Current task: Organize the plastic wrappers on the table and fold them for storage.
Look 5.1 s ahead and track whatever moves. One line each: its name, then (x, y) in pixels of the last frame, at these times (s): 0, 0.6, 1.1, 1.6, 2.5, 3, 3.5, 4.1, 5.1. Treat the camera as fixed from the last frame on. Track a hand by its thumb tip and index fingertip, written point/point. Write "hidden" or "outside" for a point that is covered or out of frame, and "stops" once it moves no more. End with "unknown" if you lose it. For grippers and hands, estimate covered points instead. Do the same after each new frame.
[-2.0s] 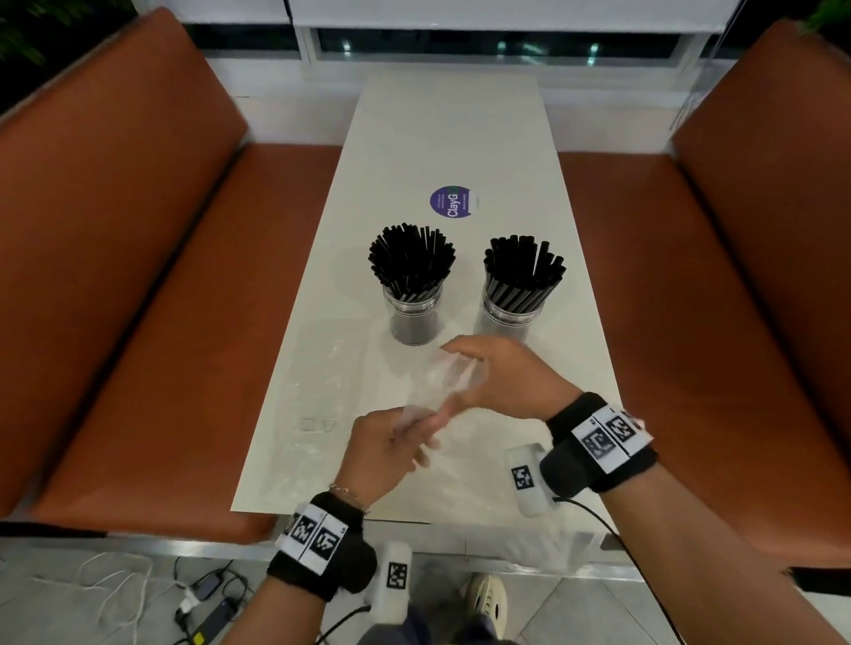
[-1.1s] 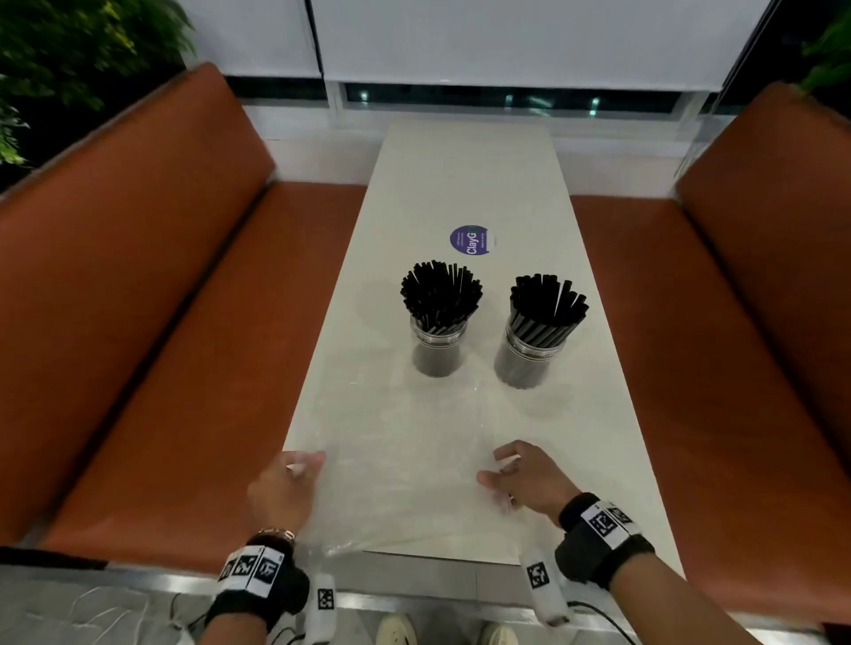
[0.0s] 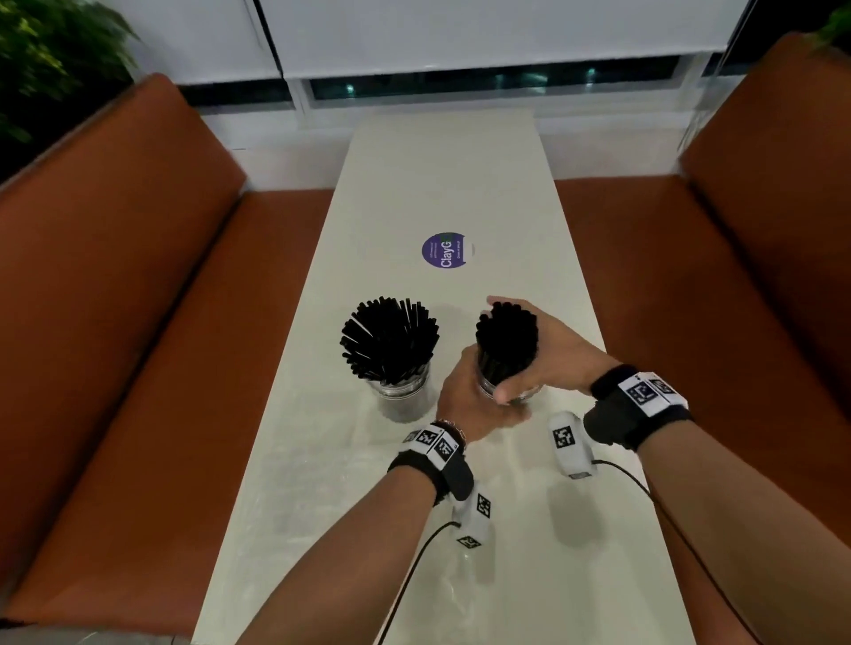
bundle of thin black straws: (391, 343) (391, 343) (391, 343) (391, 343) (394, 333) (378, 328) (376, 326) (377, 316) (372, 315)
left hand: (528, 413)/(494, 356) (532, 391)/(501, 349) (537, 406)/(483, 353) (495, 448)/(451, 398) (415, 407)/(389, 355) (399, 372)/(379, 353) (408, 388)/(380, 354) (388, 385)/(371, 365) (388, 402)/(372, 376)
right hand: (500, 397)/(490, 309) (468, 370)/(500, 324) (469, 374)/(509, 312) (506, 386)/(567, 306) (362, 366)/(422, 295) (354, 328)/(380, 298) (361, 323)/(373, 293) (360, 313)/(376, 298) (344, 318)/(370, 297)

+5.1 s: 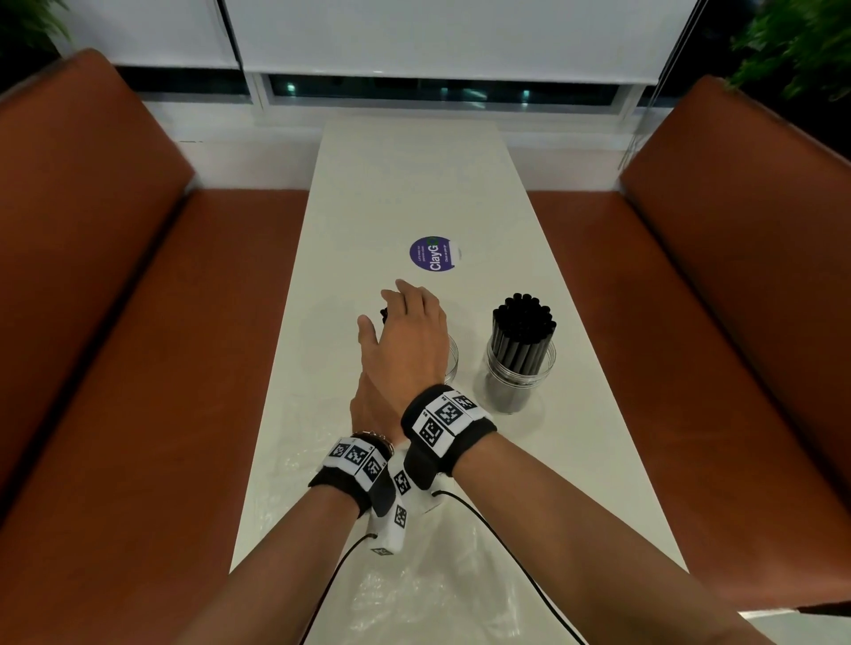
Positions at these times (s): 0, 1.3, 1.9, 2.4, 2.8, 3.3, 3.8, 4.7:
large clear plastic wrapper: (419, 572) (419, 572) (405, 578) (398, 548) (395, 539) (395, 535) (447, 510) (331, 538)
bundle of thin black straws: (386, 317) (412, 337) stops
left hand: (399, 406)/(378, 380) outside/(368, 595) outside/(318, 636) (278, 543)/(280, 568) (285, 535)/(279, 560) (303, 520)/(276, 496) (431, 514)/(401, 505) (302, 512)/(279, 541)
right hand: (367, 319)/(389, 298) outside/(466, 561) outside/(506, 628) (503, 522)/(511, 539) (488, 497)/(493, 504) (487, 494)/(499, 473) (478, 476)/(487, 467) (357, 457)/(365, 445)

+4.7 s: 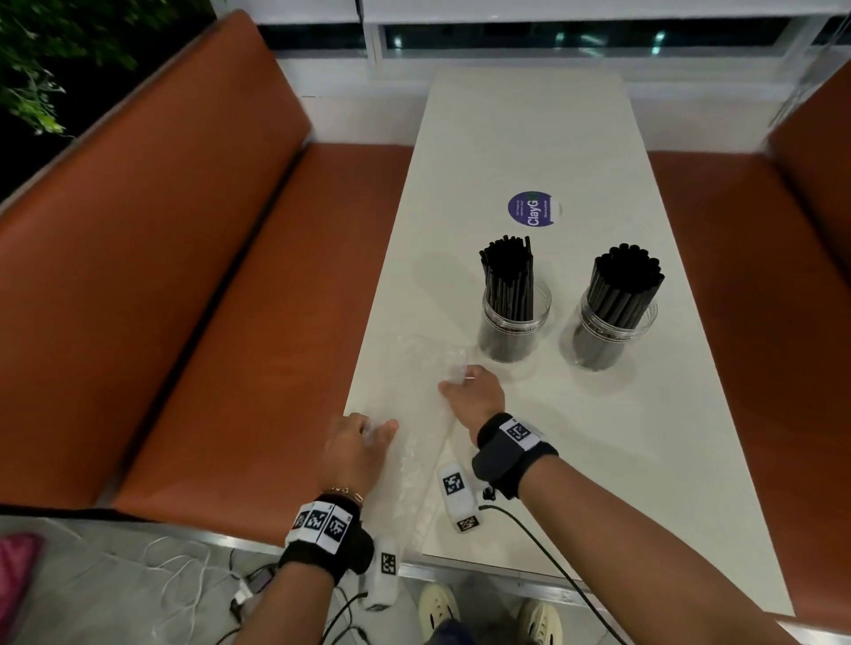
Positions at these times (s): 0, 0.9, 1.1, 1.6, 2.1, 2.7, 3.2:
large clear plastic wrapper: (415, 446) (430, 467) (427, 473) (441, 494) (446, 526) (484, 501) (553, 544)
left hand: (393, 419)/(373, 439) (436, 447)/(419, 451) (426, 441)/(422, 450) (421, 493)/(423, 452) (388, 442)/(444, 479) (471, 505)/(468, 476) (536, 515)/(550, 518)
right hand: (443, 384)/(451, 375) (440, 465)/(464, 444) (440, 467)/(464, 451) (462, 477)/(454, 459) (513, 476)/(474, 474) (509, 501)/(496, 473) (596, 535)/(582, 529)

